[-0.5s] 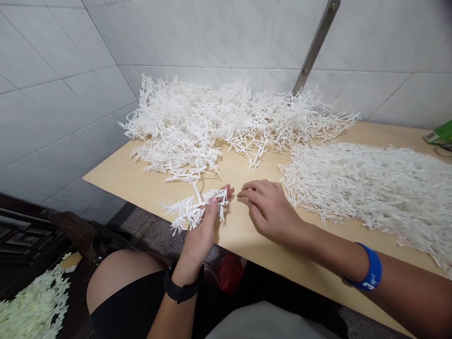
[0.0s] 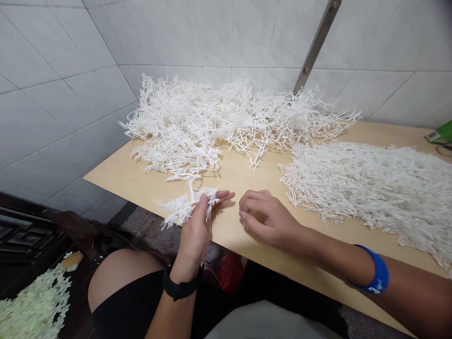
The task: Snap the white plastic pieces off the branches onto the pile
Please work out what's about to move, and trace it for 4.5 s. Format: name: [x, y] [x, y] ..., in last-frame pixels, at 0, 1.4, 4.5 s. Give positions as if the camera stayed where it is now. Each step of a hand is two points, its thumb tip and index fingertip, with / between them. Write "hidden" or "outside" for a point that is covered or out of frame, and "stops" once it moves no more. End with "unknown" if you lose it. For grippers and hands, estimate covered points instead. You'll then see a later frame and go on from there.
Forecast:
white plastic branch: [191, 202] [196, 201] [231, 218]
right hand: [243, 213]/[244, 221] [250, 213]/[259, 222] [240, 202]/[246, 222]

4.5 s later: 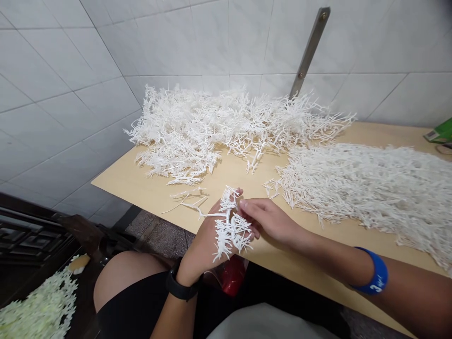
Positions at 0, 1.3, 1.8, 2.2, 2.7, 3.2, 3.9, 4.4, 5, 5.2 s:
white plastic branch: [228, 218] [241, 221] [233, 209] [216, 198] [217, 198] [229, 207] [219, 205] [210, 194] [207, 195] [206, 195]
right hand: [236, 203]/[242, 222] [226, 255]/[240, 278] [226, 257]/[257, 271] [244, 228]/[244, 236] [245, 201]/[238, 204] [221, 239]/[239, 251] [228, 239]/[251, 242] [238, 228]/[252, 241] [257, 192]/[275, 202] [261, 199]/[279, 204]

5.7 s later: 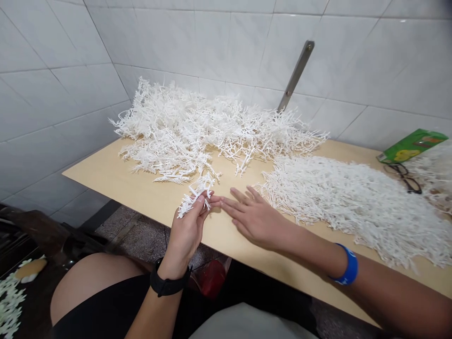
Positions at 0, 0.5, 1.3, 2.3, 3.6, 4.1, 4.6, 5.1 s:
white plastic branch: [196, 194] [205, 193] [199, 199] [216, 196] [233, 198] [231, 197] [246, 207] [242, 205]
left hand: [206, 196]/[208, 194] [216, 198]/[216, 193] [214, 198]/[206, 197] [234, 210]/[228, 209] [223, 198]/[229, 215] [224, 209]/[229, 201] [232, 218]/[247, 200] [234, 213]/[237, 210]
right hand: [237, 218]/[223, 203] [264, 269]/[244, 242] [259, 284]/[237, 265] [265, 266]/[243, 255] [249, 223]/[256, 231] [259, 208]/[249, 210] [247, 209]/[240, 210] [246, 215]/[237, 210]

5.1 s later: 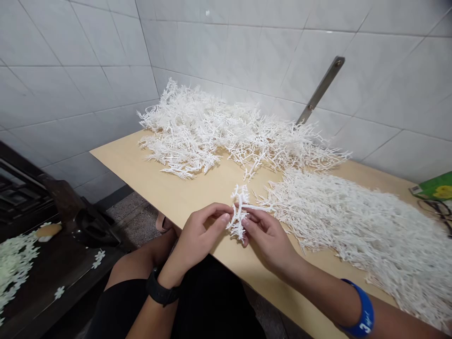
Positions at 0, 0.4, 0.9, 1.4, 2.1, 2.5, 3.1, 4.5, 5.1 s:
white plastic branch: [239, 209] [240, 215] [243, 218] [237, 272] [196, 253] [205, 246] [208, 248] [227, 190] [216, 186]
left hand: [230, 215]/[234, 213] [233, 221]/[229, 223] [229, 222]/[228, 226] [220, 255]/[216, 263] [185, 248]/[183, 255] [193, 243]/[191, 249] [195, 247]/[191, 251] [220, 190]/[221, 207] [216, 187]/[225, 198]
right hand: [241, 220]/[234, 213] [237, 231]/[233, 225] [230, 244]/[234, 240] [237, 268]/[238, 280] [168, 307]/[176, 295] [171, 289]/[186, 292] [171, 290]/[180, 299] [219, 194]/[222, 207] [223, 201]/[229, 211]

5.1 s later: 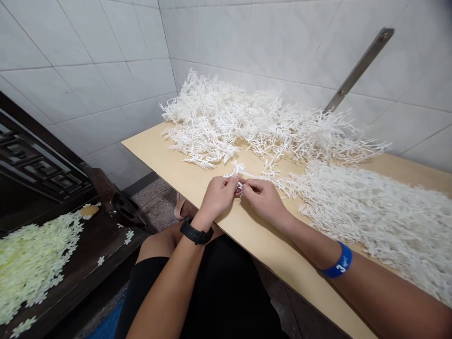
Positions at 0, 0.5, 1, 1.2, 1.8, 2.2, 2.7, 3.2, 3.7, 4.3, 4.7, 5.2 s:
white plastic branch: [238, 175] [237, 172] [237, 173] [228, 173] [240, 171] [231, 167] [226, 171] [241, 173] [216, 172] [226, 170] [237, 170] [220, 165]
left hand: [238, 176]/[245, 187] [238, 174]/[248, 174] [237, 175]/[245, 182] [229, 170]/[241, 177] [242, 177]/[249, 179] [234, 172]/[242, 169] [228, 171]/[240, 180] [241, 177]/[250, 176] [221, 169]/[233, 176] [229, 170]/[239, 176] [240, 176]/[250, 177] [223, 169]/[234, 170]
right hand: [245, 189]/[250, 199] [246, 189]/[240, 182] [244, 189]/[245, 200] [249, 192]/[252, 201] [244, 187]/[247, 198] [248, 190]/[238, 187] [243, 195]/[248, 205] [240, 190]/[238, 196] [247, 195]/[254, 203] [236, 195]/[245, 207] [233, 194]/[233, 198] [246, 188]/[255, 204]

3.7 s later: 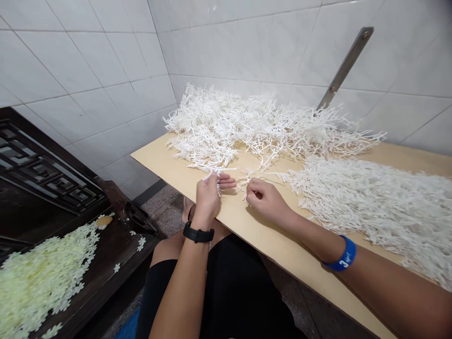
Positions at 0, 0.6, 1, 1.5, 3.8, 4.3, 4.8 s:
white plastic branch: [218, 174] [226, 172] [236, 170] [221, 168] [157, 237] [160, 237] [180, 231]
left hand: [222, 171]/[234, 177] [228, 171]/[239, 176] [239, 176]/[249, 176] [223, 171]/[233, 171] [165, 248]/[176, 229] [170, 245]/[181, 228] [190, 243]/[196, 233]
right hand: [248, 193]/[254, 200] [237, 194]/[246, 204] [234, 193]/[235, 196] [246, 187]/[255, 201] unknown

